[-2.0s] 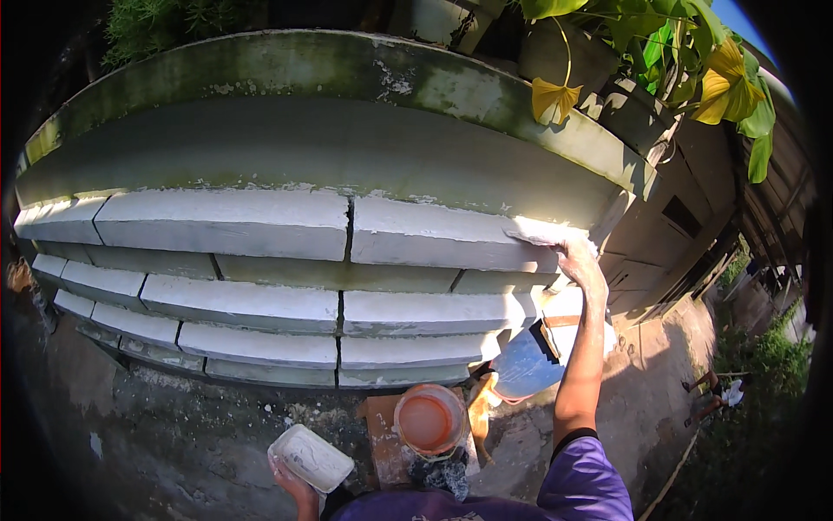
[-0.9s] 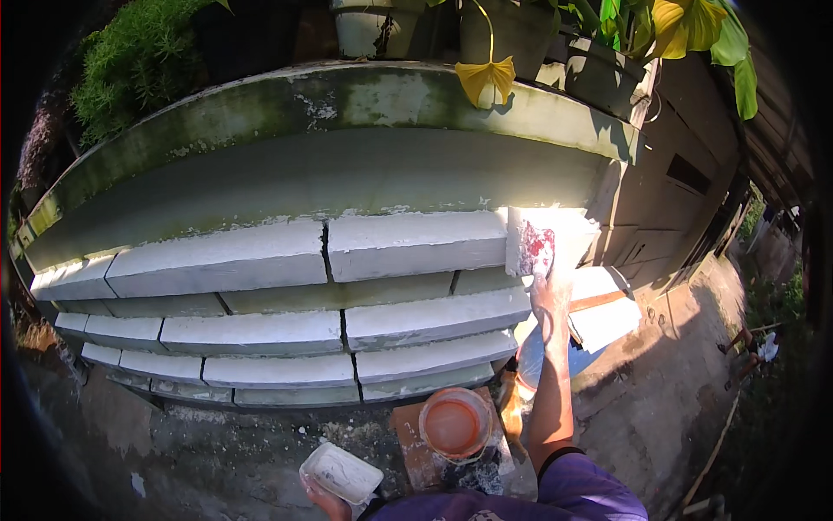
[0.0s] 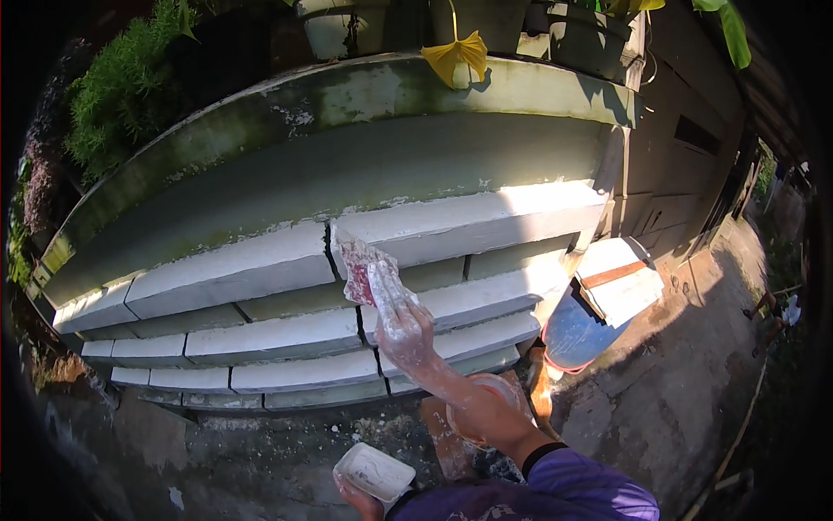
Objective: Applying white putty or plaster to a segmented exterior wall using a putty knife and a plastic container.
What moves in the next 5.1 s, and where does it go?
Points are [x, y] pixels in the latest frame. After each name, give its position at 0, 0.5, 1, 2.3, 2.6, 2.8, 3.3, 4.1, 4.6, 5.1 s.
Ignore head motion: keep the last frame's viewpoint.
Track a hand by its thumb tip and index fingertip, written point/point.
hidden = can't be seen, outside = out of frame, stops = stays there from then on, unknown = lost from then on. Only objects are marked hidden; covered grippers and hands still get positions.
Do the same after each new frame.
white plastic putty container: [375, 473] [355, 478] [337, 471] [338, 453] [348, 457] [355, 465] [368, 480] [389, 461] [372, 461] [351, 430]
red putty knife: [363, 271] [416, 252] [433, 264] [378, 296] [447, 312] [491, 300] [393, 314] [496, 252] [576, 241] [414, 348]
left hand: [337, 476]/[338, 466] [329, 482]/[325, 475] [313, 473]/[311, 465] [308, 448]/[317, 441] [318, 454]/[324, 446] unknown
right hand: [387, 309]/[380, 274] [405, 283]/[411, 249] [419, 309]/[422, 279] [390, 331]/[387, 306] [429, 340]/[440, 319] [469, 309]/[484, 300] [403, 331]/[405, 318] [487, 283]/[491, 260] [576, 261]/[580, 250] [423, 352]/[424, 337]

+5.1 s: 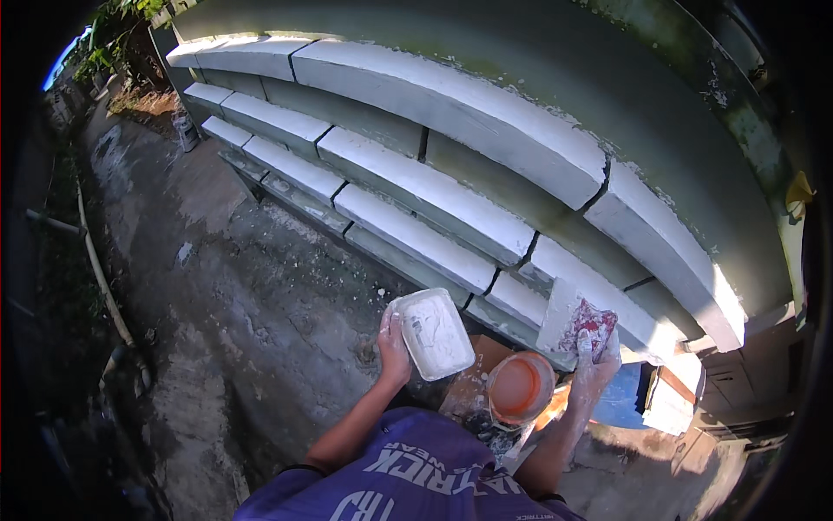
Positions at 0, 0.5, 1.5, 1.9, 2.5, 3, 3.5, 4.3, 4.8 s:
white plastic putty container: [435, 333] [446, 359] [409, 472] [378, 471] [269, 410] [227, 389] [252, 401] [310, 421] [299, 390]
red putty knife: [577, 324] [470, 358] [412, 481] [370, 484] [261, 415] [228, 388] [253, 404] [317, 413] [368, 396]
left hand: [392, 319]/[396, 307] [421, 334]/[427, 323] [396, 445]/[407, 434] [359, 448]/[368, 436] [244, 389]/[251, 377] [207, 365]/[235, 368] [231, 381]/[261, 382] [284, 405]/[315, 399] [269, 367]/[298, 366]
right hand: [582, 335]/[591, 323] [476, 367]/[482, 365] [407, 486]/[413, 481] [366, 489]/[376, 481] [265, 426]/[276, 410] [229, 398]/[241, 381] [255, 411]/[266, 395] [328, 421]/[334, 406] [373, 413]/[385, 396]

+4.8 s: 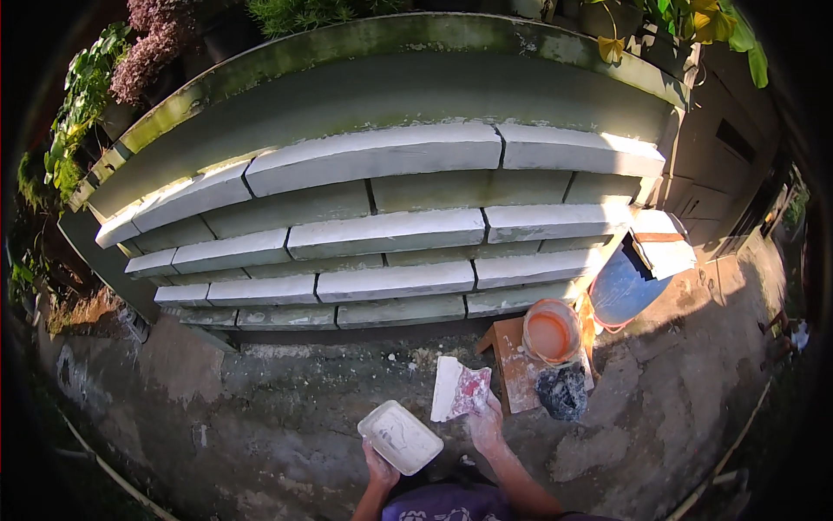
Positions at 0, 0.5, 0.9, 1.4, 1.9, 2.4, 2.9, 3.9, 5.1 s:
white plastic putty container: [401, 438] [378, 409] [390, 383] [423, 337] [436, 322] [430, 325] [434, 320] [380, 342] [268, 428]
red putty knife: [459, 389] [476, 337] [509, 268] [564, 133] [562, 143] [556, 144] [537, 125] [406, 265] [243, 422]
left hand: [364, 435]/[385, 420] [341, 408]/[361, 393] [359, 383]/[373, 371] [394, 340]/[404, 328] [408, 321]/[417, 307] [399, 329]/[411, 313] [402, 323]/[416, 307] [351, 361]/[358, 346] [252, 451]/[256, 432]
right hand: [474, 398]/[471, 381] [494, 346]/[492, 328] [520, 281]/[519, 264] [584, 154]/[571, 135] [585, 151]/[564, 138] [579, 151]/[558, 136] [565, 148]/[545, 129] [423, 256]/[414, 244] [247, 421]/[238, 419]

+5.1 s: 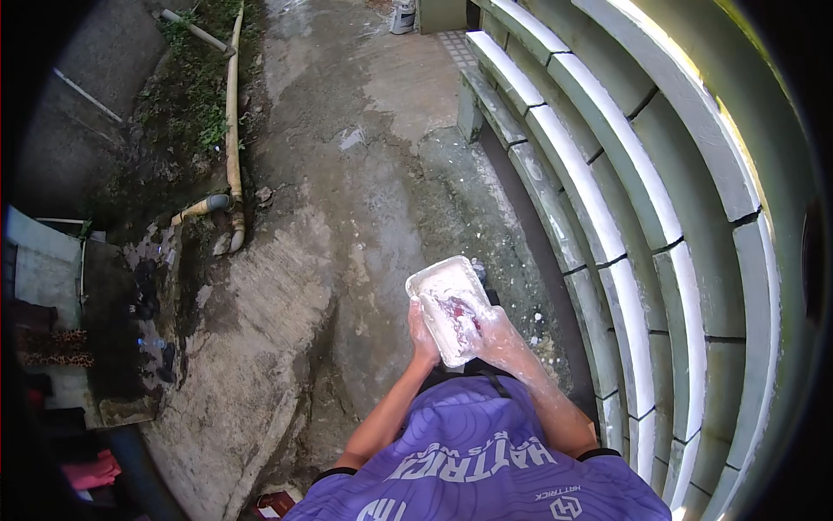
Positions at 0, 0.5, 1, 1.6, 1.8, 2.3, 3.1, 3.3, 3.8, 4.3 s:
white plastic putty container: [450, 309] [459, 208] [432, 165] [375, 128] [368, 121] [351, 84] [398, 45] [400, 38] [397, 40] [409, 38]
red putty knife: [458, 314] [468, 195] [439, 148] [379, 114] [365, 100] [357, 69] [401, 39] [408, 20] [425, 36] [449, 33]
left hand: [407, 301]/[433, 289] [420, 201]/[436, 195] [397, 155]/[414, 153] [352, 118]/[371, 117] [346, 111]/[364, 111] [328, 77]/[344, 76] [383, 34]/[394, 38] [388, 24]/[402, 31] [393, 23]/[405, 34] [401, 21]/[415, 31]
right hand: [465, 323]/[456, 301] [477, 199]/[466, 190] [448, 150]/[439, 140] [379, 124]/[380, 118] [360, 108]/[362, 99] [362, 71]/[359, 67] [403, 40]/[406, 39] [412, 21]/[421, 19] [421, 37]/[436, 41] [441, 34]/[457, 37]

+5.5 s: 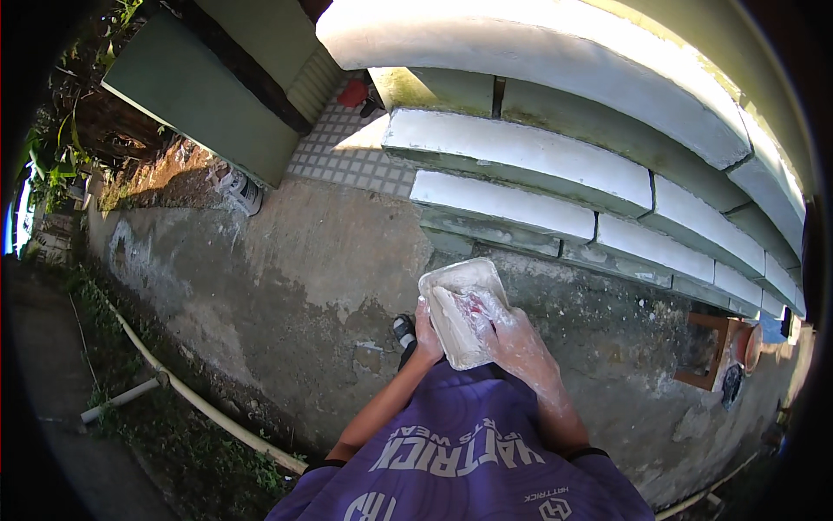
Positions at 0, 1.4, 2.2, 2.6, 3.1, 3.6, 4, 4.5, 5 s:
white plastic putty container: [466, 310] [458, 290] [450, 283] [450, 281] [460, 285] [468, 289] [457, 289] [440, 294] [437, 295]
red putty knife: [465, 313] [482, 315] [481, 321] [481, 316] [481, 312] [489, 308] [500, 309] [499, 296] [444, 305]
left hand: [413, 299]/[447, 287] [414, 292]/[429, 273] [402, 291]/[413, 267] [404, 289]/[416, 265] [421, 288]/[427, 267] [426, 291]/[435, 271] [415, 291]/[428, 272] [400, 291]/[421, 272] [400, 289]/[417, 275]
right hand: [481, 322]/[479, 304] [495, 309]/[482, 291] [493, 314]/[484, 296] [494, 308]/[479, 290] [493, 300]/[483, 287] [499, 299]/[492, 283] [515, 298]/[508, 281] [509, 291]/[508, 269] [454, 302]/[453, 281]

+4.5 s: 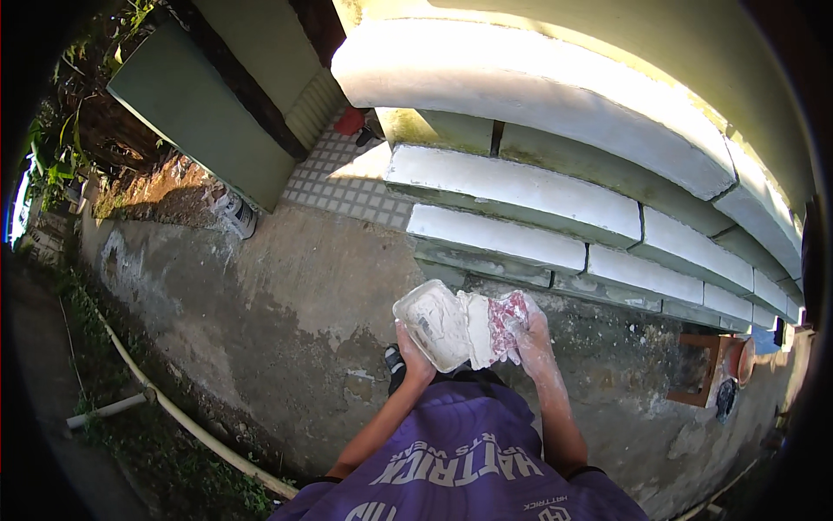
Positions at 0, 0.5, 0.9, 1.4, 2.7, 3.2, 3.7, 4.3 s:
white plastic putty container: [436, 324] [433, 325] [416, 325] [389, 327] [341, 329] [346, 334] [335, 336] [317, 325]
red putty knife: [495, 326] [442, 335] [445, 336] [431, 318] [415, 231] stops
left hand: [397, 321]/[418, 303] [396, 319]/[414, 305] [377, 317]/[392, 304] [350, 315]/[372, 306] [301, 329]/[323, 314] [305, 333]/[329, 317] [297, 337]/[320, 321] [282, 318]/[306, 307]
right hand: [505, 321]/[503, 300] [451, 332]/[450, 311] [454, 331]/[455, 311] [438, 319]/[445, 300] [415, 239]/[426, 227] [415, 240]/[426, 226] [411, 242]/[423, 227] [411, 244]/[431, 229]

